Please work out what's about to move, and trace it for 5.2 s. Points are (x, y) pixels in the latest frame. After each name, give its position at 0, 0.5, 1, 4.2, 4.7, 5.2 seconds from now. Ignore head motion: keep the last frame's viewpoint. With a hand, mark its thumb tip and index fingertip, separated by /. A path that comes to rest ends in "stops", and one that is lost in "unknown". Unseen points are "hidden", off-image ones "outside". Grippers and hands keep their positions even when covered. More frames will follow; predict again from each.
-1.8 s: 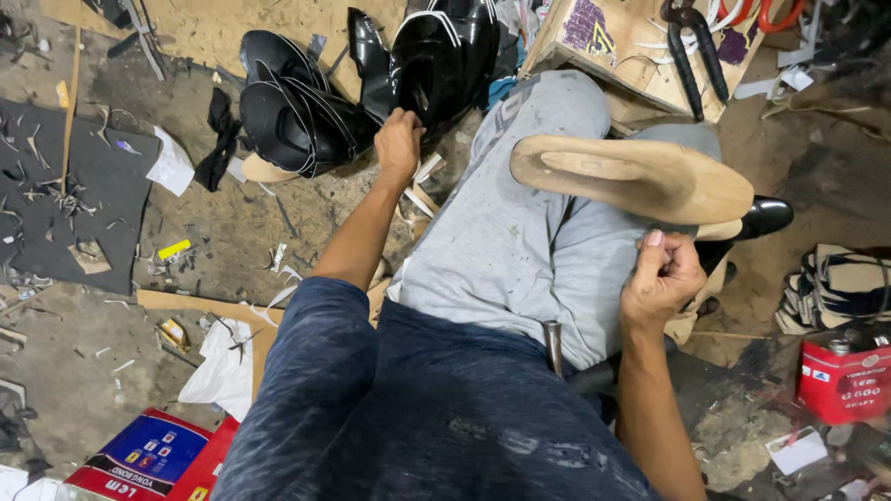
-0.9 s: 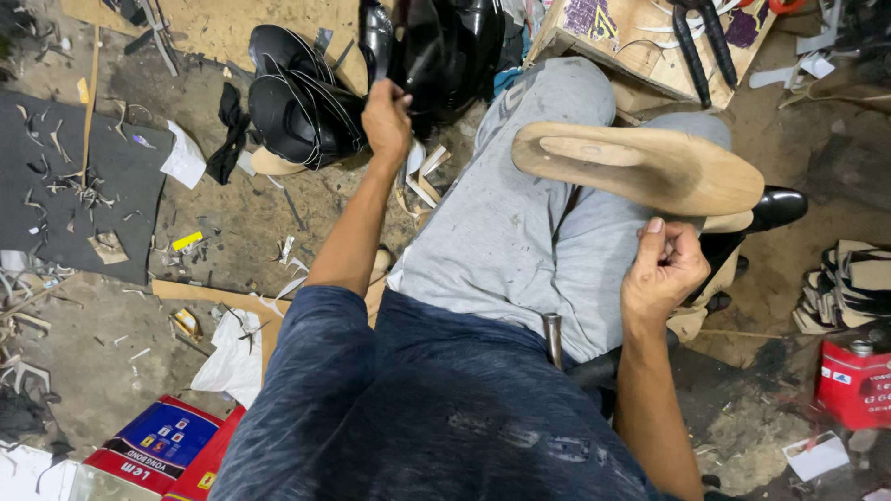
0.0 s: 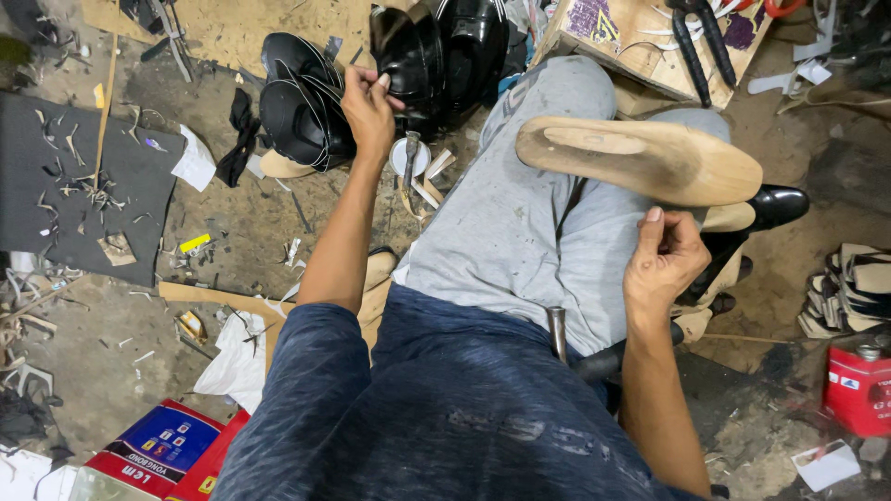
glossy black shoe upper with white trim: (409, 58) (438, 42) (446, 88) hidden hidden outside
left hand: (384, 69)/(378, 72) (401, 75)/(397, 76) (369, 135)/(358, 136) unknown
right hand: (656, 207)/(648, 226) (631, 200)/(630, 216) (467, 141)/(469, 136) (627, 223)/(627, 208) stops

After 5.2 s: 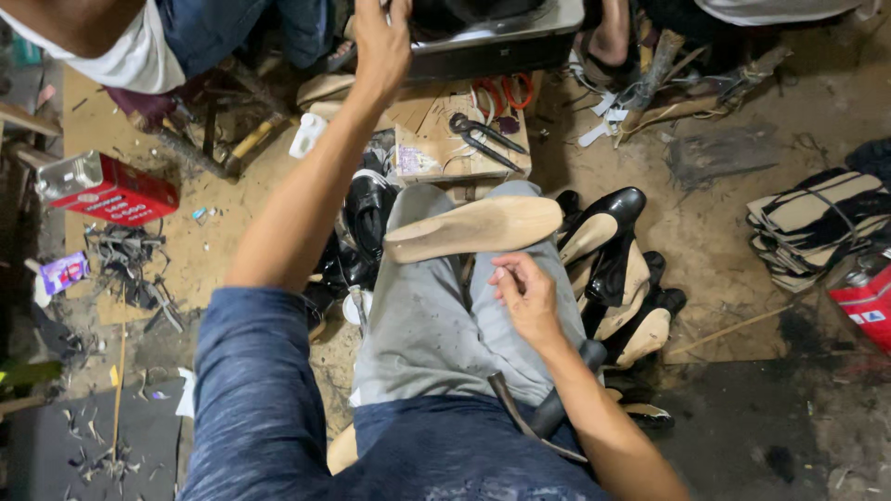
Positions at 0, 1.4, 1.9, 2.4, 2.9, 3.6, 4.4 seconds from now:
wooden shoe last: (475, 227) (475, 227) (475, 227) (475, 227) (465, 236) (496, 264) (513, 269)
glossy black shoe upper with white trim: (466, 11) (498, 230) (498, 225) (477, 216) (487, 230) (497, 254) (504, 265)
left hand: outside (378, 280)/(374, 250) (370, 264)/(365, 245) (360, 260)/(355, 233) (388, 264)/(384, 239) (407, 290)/(404, 260) (423, 305)/(416, 273)
right hand: (499, 272)/(495, 263) (619, 226)/(614, 231) (610, 215)/(613, 218) (555, 185)/(561, 191) (566, 208)/(570, 215) (594, 248)/(599, 256) (600, 244)/(609, 252)

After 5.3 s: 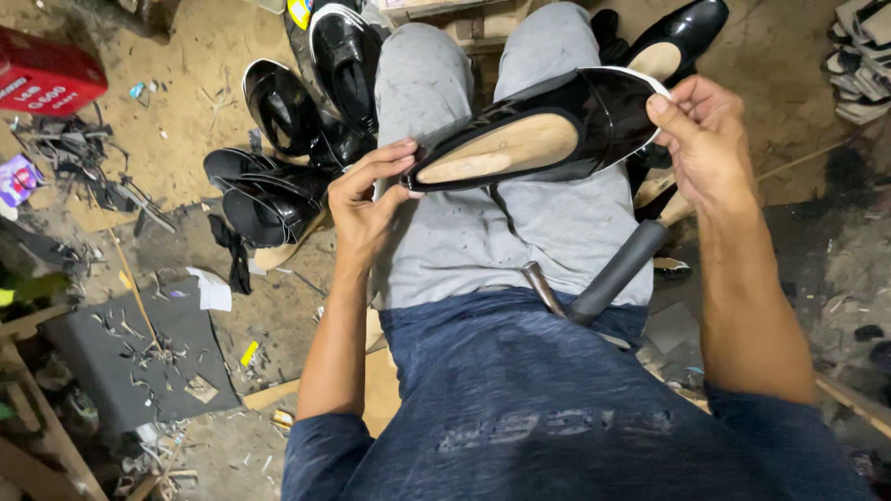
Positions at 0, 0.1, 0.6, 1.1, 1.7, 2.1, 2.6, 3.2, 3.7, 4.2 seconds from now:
wooden shoe last: (518, 145) (519, 147) (515, 144) (509, 137) (420, 115) (285, 50) outside outside (378, 170) (439, 188)
glossy black shoe upper with white trim: (543, 131) (546, 133) (538, 133) (536, 133) (460, 134) outside outside outside (468, 79) (503, 141)
black-handled metal pincers: outside outside outside outside outside outside outside outside (579, 181) (624, 209)
left hand: (419, 191)/(412, 159) (417, 193)/(410, 163) (415, 191)/(409, 162) (440, 179)/(406, 130) (548, 174)/(591, 123) outside outside outside (480, 105)/(467, 34) (535, 158)/(553, 103)
right hand: (655, 101)/(667, 106) (652, 102)/(664, 108) (653, 102)/(655, 108) (659, 111)/(650, 113) (636, 140)/(604, 132) outside outside outside (595, 209)/(571, 188) (631, 226)/(666, 230)

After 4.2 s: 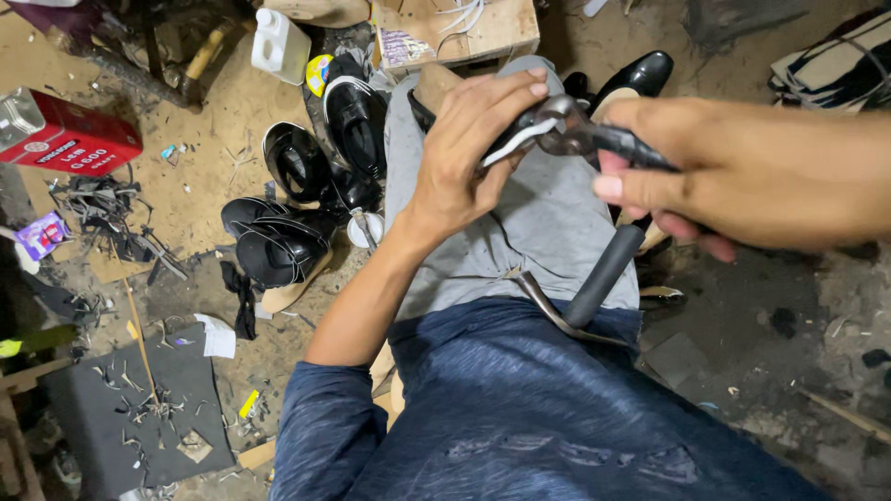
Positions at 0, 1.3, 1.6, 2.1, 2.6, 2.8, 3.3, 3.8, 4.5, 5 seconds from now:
wooden shoe last: (452, 100) (445, 66) (447, 66) (440, 83) (488, 140) (494, 167) (491, 179) (492, 173) (492, 184) (492, 170)
glossy black shoe upper with white trim: (498, 128) (458, 9) (463, 17) (461, 55) (501, 130) (500, 162) (494, 171) (494, 170) (494, 174) (500, 160)
black-handled metal pincers: (599, 142) (473, 44) (460, 41) (456, 92) (567, 120) (532, 99) (464, 93) (462, 62) (450, 100) (483, 313)
left hand: (527, 147)/(537, 87) (455, 32)/outside (456, 41)/outside (432, 33)/outside (463, 67)/outside (487, 96)/(450, 24) (493, 134)/(486, 78) (494, 132)/(480, 80) (494, 132)/(481, 75) (489, 146)/(466, 94)
right hand: (612, 185)/(643, 190) (491, 92)/(492, 72) (468, 94)/(491, 76) (466, 126)/(488, 111) (558, 143)/(562, 137) (538, 126)/(542, 122) (507, 131)/(528, 115) (518, 112)/(528, 109) (506, 128)/(526, 122) (584, 196)/(573, 186)

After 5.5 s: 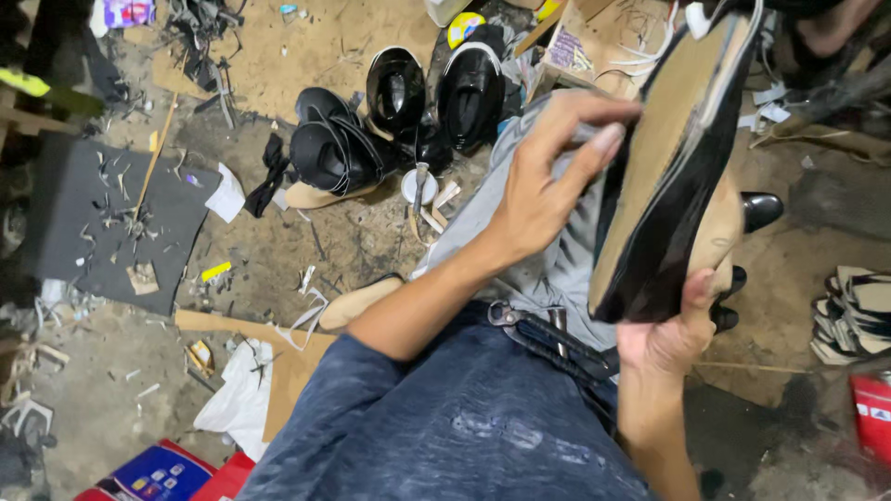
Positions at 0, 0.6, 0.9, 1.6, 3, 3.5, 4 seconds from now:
wooden shoe last: (675, 174) (587, 101) (580, 102) (570, 316) (638, 149) (633, 166) (596, 153)
glossy black shoe upper with white trim: (675, 188) (579, 129) (573, 130) (581, 288) (638, 149) (630, 160) (609, 168)
black-handled metal pincers: (546, 338) (546, 338) (546, 338) (546, 338) (526, 330) (561, 332) (693, 256)
left hand: (622, 146)/(618, 95) (559, 73)/(577, 58) (550, 83)/(566, 76) (551, 260)/(559, 243) (663, 189)/(658, 165) (650, 174)/(674, 125) (621, 190)/(673, 149)
right hand: (700, 279)/(689, 224) (663, 278)/(671, 243) (639, 278)/(635, 254) (641, 282)/(645, 273) (508, 340)/(529, 325) (536, 302)/(544, 302) (638, 252)/(640, 238)

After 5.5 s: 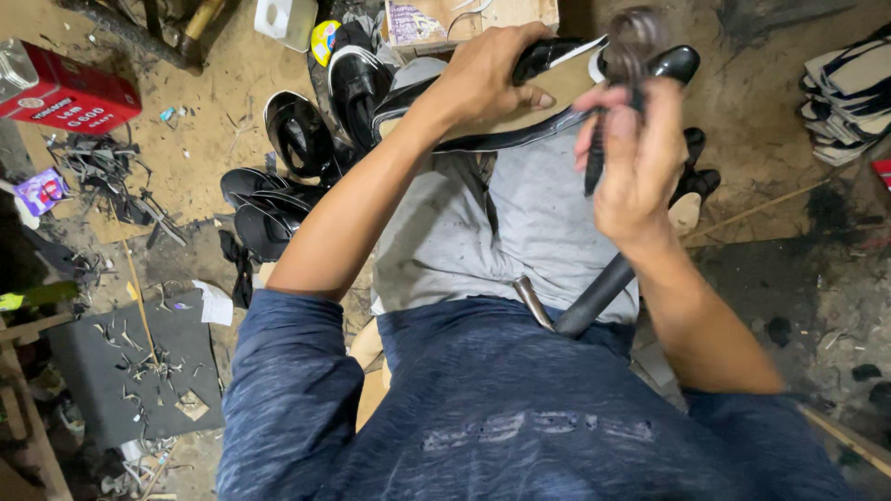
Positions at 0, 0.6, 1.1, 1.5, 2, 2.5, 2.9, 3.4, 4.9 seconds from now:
wooden shoe last: (508, 100) (493, 94) (476, 107) (481, 95) (478, 92) (490, 82) (496, 93) (494, 87) (464, 138)
glossy black shoe upper with white trim: (501, 100) (493, 91) (477, 90) (491, 107) (478, 94) (488, 75) (489, 81) (488, 72) (450, 99)
black-handled metal pincers: (624, 90) (585, 114) (519, 188) (495, 189) (470, 156) (459, 148) (476, 140) (451, 135) (498, 258)
left hand: (548, 106)/(545, 32) (549, 86)/(549, 13) (428, 143)/(393, 113) (438, 167)/(429, 127) (417, 152)/(416, 105) (421, 121)/(424, 81) (441, 114)/(425, 79) (437, 139)/(426, 78) (447, 176)/(439, 127)
right hand: (609, 104)/(606, 102) (572, 111)/(558, 105) (502, 183)/(507, 187) (494, 214)/(483, 193) (463, 172)/(480, 170) (456, 162)/(472, 152) (473, 156)/(489, 147) (459, 157)/(476, 154) (475, 247)/(502, 213)

